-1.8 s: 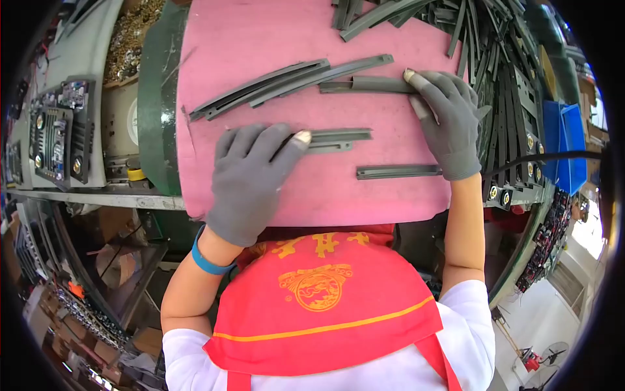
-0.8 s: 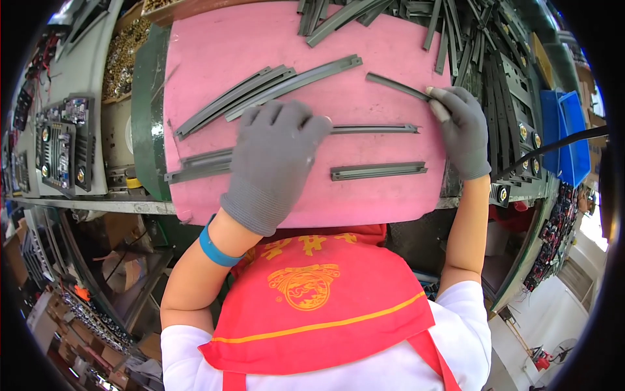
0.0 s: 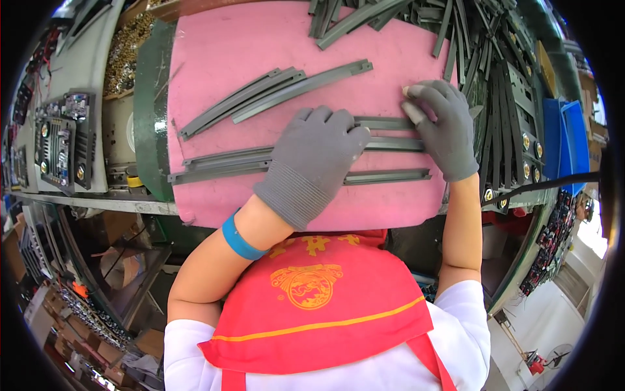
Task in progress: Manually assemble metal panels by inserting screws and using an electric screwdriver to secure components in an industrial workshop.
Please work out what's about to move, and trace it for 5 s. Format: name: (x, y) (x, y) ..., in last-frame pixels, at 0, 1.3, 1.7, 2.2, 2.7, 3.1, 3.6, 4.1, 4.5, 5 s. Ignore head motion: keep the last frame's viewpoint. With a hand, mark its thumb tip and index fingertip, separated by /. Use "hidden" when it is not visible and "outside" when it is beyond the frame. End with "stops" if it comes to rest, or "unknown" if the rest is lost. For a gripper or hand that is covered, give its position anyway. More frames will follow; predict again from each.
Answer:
gray metal strip: (229, 96) (229, 96) (246, 27) (220, 25) (249, 21) stops
gray metal strip: (238, 98) (238, 98) (237, 33) (233, 36) (241, 34) stops
gray metal strip: (247, 101) (263, 66) (248, 54) stops
gray metal strip: (303, 86) (304, 81) (262, 82) stops
gray metal strip: hidden (240, 155) (240, 155) (240, 155) (239, 144) (237, 127) (228, 129) stops
gray metal strip: (384, 123) (372, 120) (372, 120) (372, 120) (372, 120) (387, 123) (392, 123) (404, 168) (406, 128) (377, 130)
gray metal strip: (391, 144) (391, 144) (391, 144) (391, 144) (391, 144) (391, 144) (391, 144) (400, 175) (407, 132) (392, 140)
gray metal strip: (384, 177) (384, 177) (384, 177) (384, 177) (384, 177) (384, 177) (384, 177) (402, 182) (408, 137) (397, 155)
left hand: (352, 150)/(361, 137) (225, 83)/(231, 68) (215, 60)/(219, 45) (158, 53)/(159, 33) (196, 142)/(196, 128) (187, 139)/(186, 126) (359, 153)/(367, 138) (375, 168)/(395, 149) (375, 163)/(394, 132) (367, 162)/(380, 148)
right hand: (410, 102)/(412, 91) (360, 71)/(355, 62) (291, 16)/(290, 5) (290, 5)/outside (306, 19)/(303, 13) (422, 121)/(416, 109) (432, 115)/(432, 102) (420, 171)/(419, 156) (449, 141)/(451, 125) (436, 143)/(438, 126)

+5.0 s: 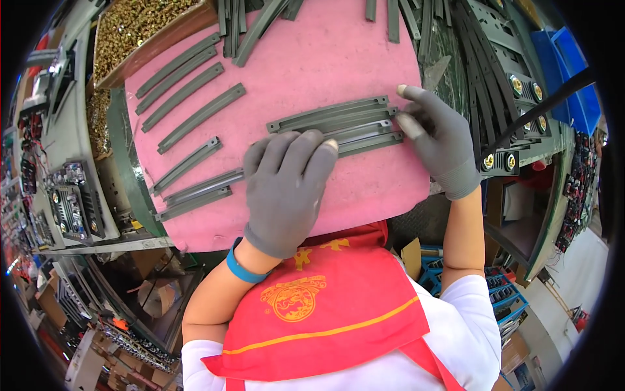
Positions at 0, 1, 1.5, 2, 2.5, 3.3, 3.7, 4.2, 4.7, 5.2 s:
gray metal strip: (201, 115) (198, 128) (181, 161) (181, 161) (181, 161) hidden hidden hidden hidden hidden
gray metal strip: (347, 131) (332, 145) stops
gray metal strip: (356, 147) (340, 158) stops
gray metal panel with two brass terminals: hidden hidden hidden hidden (505, 36) (522, 63) (366, 137) (124, 218) (180, 178) (181, 174)
gray metal panel with two brass terminals: hidden hidden hidden hidden (505, 28) (535, 62) (421, 117) (325, 174) (299, 137) (297, 128)
left hand: (323, 163)/(330, 146) (181, 155)/(187, 141) (184, 209)/(141, 187) (212, 202)/(193, 176) (211, 210)/(186, 185) (232, 187)/(187, 153) (243, 135)/(270, 105) (70, 210)/(91, 184) (126, 155)/(119, 149) (125, 47)/(109, 50)
right hand: (405, 118)/(402, 98) (283, 76)/(262, 56) (237, 67)/(223, 59) (249, 124)/(235, 117) (349, 86)/(333, 49) (537, 121)/(538, 109) (440, 200)/(438, 203) (351, 225)/(331, 221) (352, 185)/(338, 146) unknown

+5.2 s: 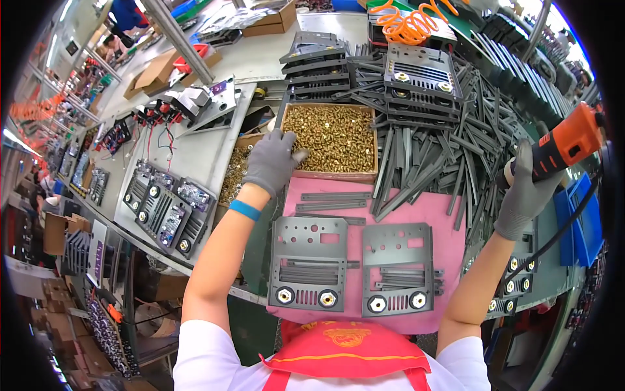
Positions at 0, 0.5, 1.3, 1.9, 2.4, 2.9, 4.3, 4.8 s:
orange electric screwdriver: (555, 149) (523, 169) (538, 218) (532, 244) (538, 307) (517, 318) (492, 266) (477, 261)
handful of brass screws: hidden hidden (305, 120) (318, 160) (379, 280) (382, 289) hidden hidden
brass screw: hidden hidden hidden hidden hidden (397, 270) (450, 267) (444, 269)
left hand: (304, 151)/(289, 140) (318, 137)/(298, 138) (298, 108)/(301, 110) (316, 142)/(327, 142) (382, 255)/(397, 269) (390, 260)/(405, 273) (394, 327)/(405, 315) (387, 334)/(401, 319)
right hand: (525, 143)/(541, 139) (484, 169)/(512, 145) (498, 224)/(499, 198) (480, 238)/(492, 231) (497, 305)/(502, 281) (489, 323)/(492, 285) (531, 276)/(526, 273) (516, 266)/(509, 261)

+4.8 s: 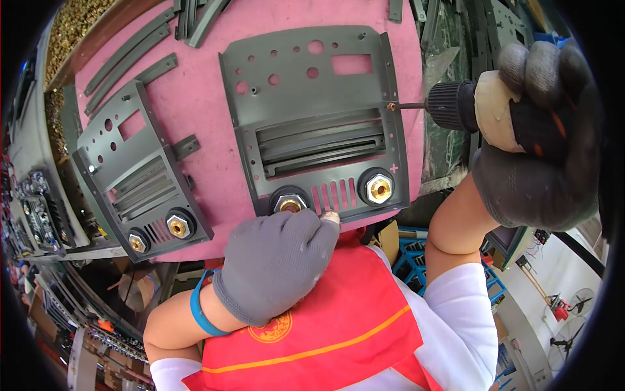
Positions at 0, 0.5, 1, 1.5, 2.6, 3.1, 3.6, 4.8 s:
orange electric screwdriver: (537, 117) (521, 110) (513, 106) (514, 88) (551, 215) (553, 235) (555, 232) (529, 199)
handful of brass screws: hidden hidden hidden hidden (325, 184) (310, 179) (305, 189) hidden
brass screw: (391, 106) (385, 105) (386, 108) (386, 108) (383, 121) stops
brass screw: hidden hidden hidden hidden hidden (338, 126) (343, 136) (387, 146)
left hand: (312, 246)/(328, 216) (313, 242)/(327, 216) (323, 237)/(332, 221) (332, 111)/(335, 78) (333, 136)/(359, 114) (311, 101)/(363, 141) (300, 97)/(358, 157) (329, 166)/(329, 141)
right hand: (585, 148)/(564, 122) (571, 98)/(530, 59) (557, 67)/(502, 21) (571, 80)/(543, 59) (579, 308)/(586, 257) (551, 347)/(566, 296) (546, 347)/(565, 287) (570, 286)/(575, 206)

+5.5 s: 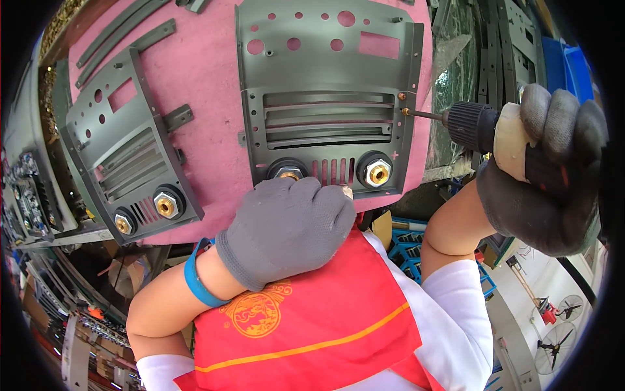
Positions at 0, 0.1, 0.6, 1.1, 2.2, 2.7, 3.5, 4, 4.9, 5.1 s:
gray metal strip: (329, 99) (329, 99) (329, 99) (329, 99) (329, 99) (329, 99) (329, 99) (329, 99) (318, 113) (317, 113)
gray metal strip: (329, 116) (329, 116) (329, 116) (329, 116) (329, 116) (329, 116) (329, 116) (329, 116) (318, 132) (317, 132)
gray metal panel with two brass terminals: (328, 98) (328, 97) (334, 101) (335, 97) (335, 97) (335, 97) (314, 107) (321, 108) (322, 116) (321, 115)
orange electric screwdriver: (537, 152) (536, 151) (524, 159) (556, 216) (575, 293) (567, 264) (519, 207) (514, 181) (511, 193) (508, 209)
handful of brass screws: hidden hidden hidden (337, 164) (315, 169) hidden hidden hidden hidden hidden
brass screw: (405, 111) (405, 109) (404, 118) (389, 127) stops
brass screw: hidden hidden hidden hidden (349, 123) (360, 130) (390, 137) (392, 134) (384, 149) (381, 149)
left hand: (322, 214)/(348, 190) (323, 213)/(349, 189) (329, 212)/(343, 199) (327, 126)/(358, 119) (305, 66)/(362, 136) (267, 92)/(338, 131) (300, 225)/(319, 197) (311, 224)/(322, 203) (293, 231)/(318, 206) (294, 231)/(319, 208)
right hand: (574, 190)/(562, 158) (571, 181)/(559, 152) (544, 210)/(544, 160) (521, 302)/(543, 234) (496, 382)/(533, 350) (508, 359)/(540, 336) (512, 244)/(532, 230) (539, 220)/(554, 212) (523, 298)/(538, 236) (510, 317)/(529, 239)

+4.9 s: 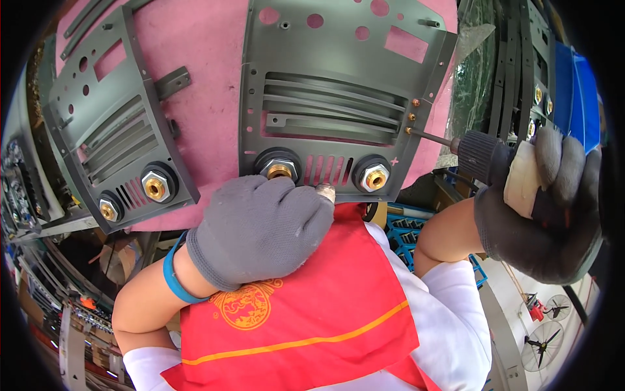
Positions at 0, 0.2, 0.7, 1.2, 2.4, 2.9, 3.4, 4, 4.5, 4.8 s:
gray metal strip: (337, 86) (335, 86) (331, 76) (331, 76) (331, 76) (331, 76) (354, 85) (354, 97) (355, 92) (358, 93)
gray metal strip: (334, 107) (333, 106) (336, 100) (336, 100) (336, 100) (336, 100) (351, 106) (349, 118) (351, 114) (354, 115)
gray metal strip: (331, 127) (331, 127) (331, 127) (331, 127) (331, 127) (331, 127) (331, 127) (347, 129) stops
gray metal panel with two brass terminals: (338, 90) (337, 89) (340, 81) (341, 72) (341, 72) (339, 79) (354, 88) (355, 99) stops
orange electric screwdriver: (542, 191) (539, 207) (548, 215) (572, 270) (570, 289) (552, 238) (539, 223) (528, 221) (530, 250) (537, 222)
brass screw: hidden hidden hidden hidden (385, 138) (410, 141) (428, 152) (416, 163) (413, 155) (413, 155)
left hand: (299, 216)/(330, 189) (301, 217)/(330, 192) (318, 208)/(334, 185) (382, 99)/(395, 107) (368, 62)/(410, 137) (311, 206)/(318, 185) (317, 209)/(330, 191) (307, 216)/(329, 197) (312, 215)/(337, 194) (313, 216)/(338, 195)
right hand: (547, 295)/(564, 236) (535, 314)/(557, 239) (542, 294)/(563, 254) (518, 372)/(557, 327) unknown

